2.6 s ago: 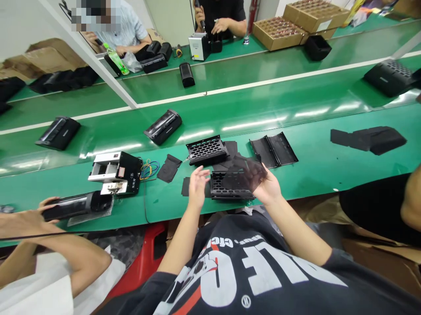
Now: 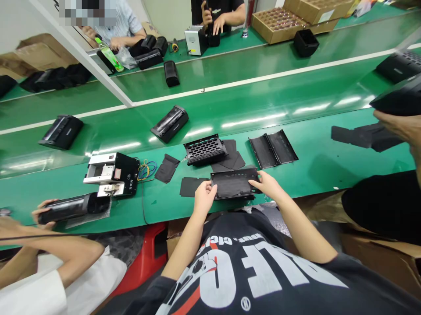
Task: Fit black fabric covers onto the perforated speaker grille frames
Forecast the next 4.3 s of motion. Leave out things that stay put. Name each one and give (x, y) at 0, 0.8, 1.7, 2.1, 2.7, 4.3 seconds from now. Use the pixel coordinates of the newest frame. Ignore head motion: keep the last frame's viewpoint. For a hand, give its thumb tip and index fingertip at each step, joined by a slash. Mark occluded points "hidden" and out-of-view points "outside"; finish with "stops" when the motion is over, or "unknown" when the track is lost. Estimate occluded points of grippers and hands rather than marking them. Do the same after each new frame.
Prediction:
black fabric cover: (234, 184) (233, 182) (230, 179) (227, 175) (232, 175) (309, 145)
black perforated grille frame: (234, 182) (233, 181) (230, 176) (227, 174) (231, 174) (309, 145)
left hand: (216, 187)/(214, 185) (204, 178)/(207, 180) (209, 177)/(213, 179) (205, 175)/(206, 177) (210, 180)/(212, 176) (187, 185)/(189, 182)
right hand: (250, 182)/(255, 175) (260, 171)/(254, 171) (219, 185)/(221, 185) (249, 167)/(249, 163) (251, 167)/(252, 167) (295, 150)/(293, 147)

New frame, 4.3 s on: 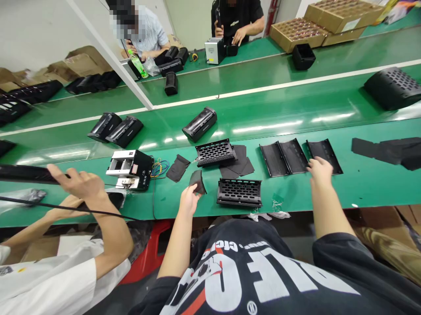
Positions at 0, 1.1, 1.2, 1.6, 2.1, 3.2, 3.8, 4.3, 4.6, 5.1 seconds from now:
black fabric cover: (197, 182) (240, 193) (240, 194) (240, 192) (241, 189) (244, 189) (308, 191) stops
black perforated grille frame: (239, 191) (239, 191) (239, 191) (241, 190) (241, 189) (245, 188) (309, 190) stops
black fabric cover: (178, 168) (178, 168) (178, 168) (178, 168) (178, 168) (178, 168) (179, 164) (191, 176) (219, 174) (215, 173)
bunch of black fabric covers: (239, 163) (239, 163) (239, 163) (239, 163) (239, 163) (239, 163) (239, 163) (239, 163) (239, 163) (230, 164)
left hand: (196, 184)/(197, 182) (227, 188)/(227, 189) (225, 188)/(226, 190) (222, 186)/(220, 182) (224, 186)/(219, 177) (225, 181)/(222, 181) (181, 178)/(177, 175) (193, 178)/(193, 180) (217, 171)/(215, 173) (211, 168)/(210, 173)
right hand: (308, 159)/(306, 156) (253, 185)/(255, 188) (251, 186)/(253, 189) (256, 187)/(262, 182) (256, 183)/(257, 181) (263, 186)/(263, 186) (316, 207)/(317, 216) (310, 202)/(310, 201) (247, 165)/(252, 158) (233, 162)/(235, 159)

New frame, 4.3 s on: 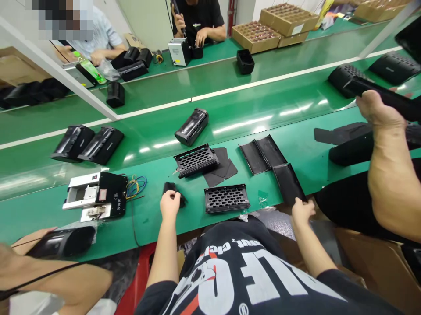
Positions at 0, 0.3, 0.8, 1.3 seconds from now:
black fabric cover: (174, 192) (203, 186) (199, 184) (195, 187)
bunch of black fabric covers: (222, 167) (222, 167) (214, 170) (232, 162)
left hand: (177, 193)/(177, 195) (201, 182)/(200, 184) (195, 179)/(194, 184) (191, 181)/(191, 186)
right hand: (291, 194)/(291, 193) (230, 170)/(234, 161) (217, 167)/(218, 164) (234, 161)/(235, 160)

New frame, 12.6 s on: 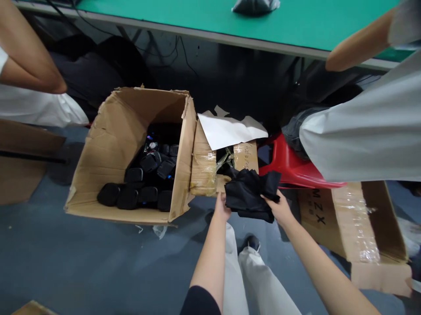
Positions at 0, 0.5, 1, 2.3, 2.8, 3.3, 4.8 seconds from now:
bunch of black fabric covers: (251, 193) (250, 197) (265, 199) hidden hidden hidden hidden
left hand: (221, 192)/(229, 193) (233, 177)/(231, 177) (217, 165)/(217, 165) unknown
right hand: (261, 196)/(263, 189) (260, 197)/(260, 189) (276, 199)/(278, 189) unknown

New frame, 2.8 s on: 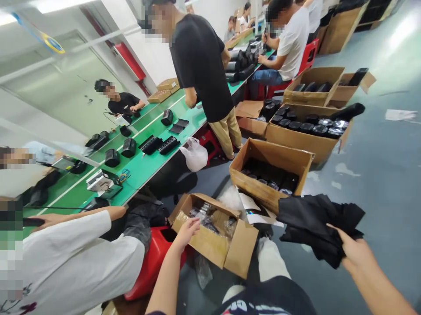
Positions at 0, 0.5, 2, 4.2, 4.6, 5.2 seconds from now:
bunch of black fabric covers: (319, 226) (289, 157) (141, 143) (149, 169) (148, 170) (132, 157)
black fabric cover: hidden hidden hidden (142, 167) (142, 167) (135, 143)
left hand: (200, 223)/(201, 220) (156, 179)/(157, 180) unknown
right hand: (326, 226)/(331, 224) (296, 160)/(297, 156) (145, 140)/(146, 141) (150, 164)/(150, 165) (147, 166)/(148, 168) (133, 137)/(134, 140)

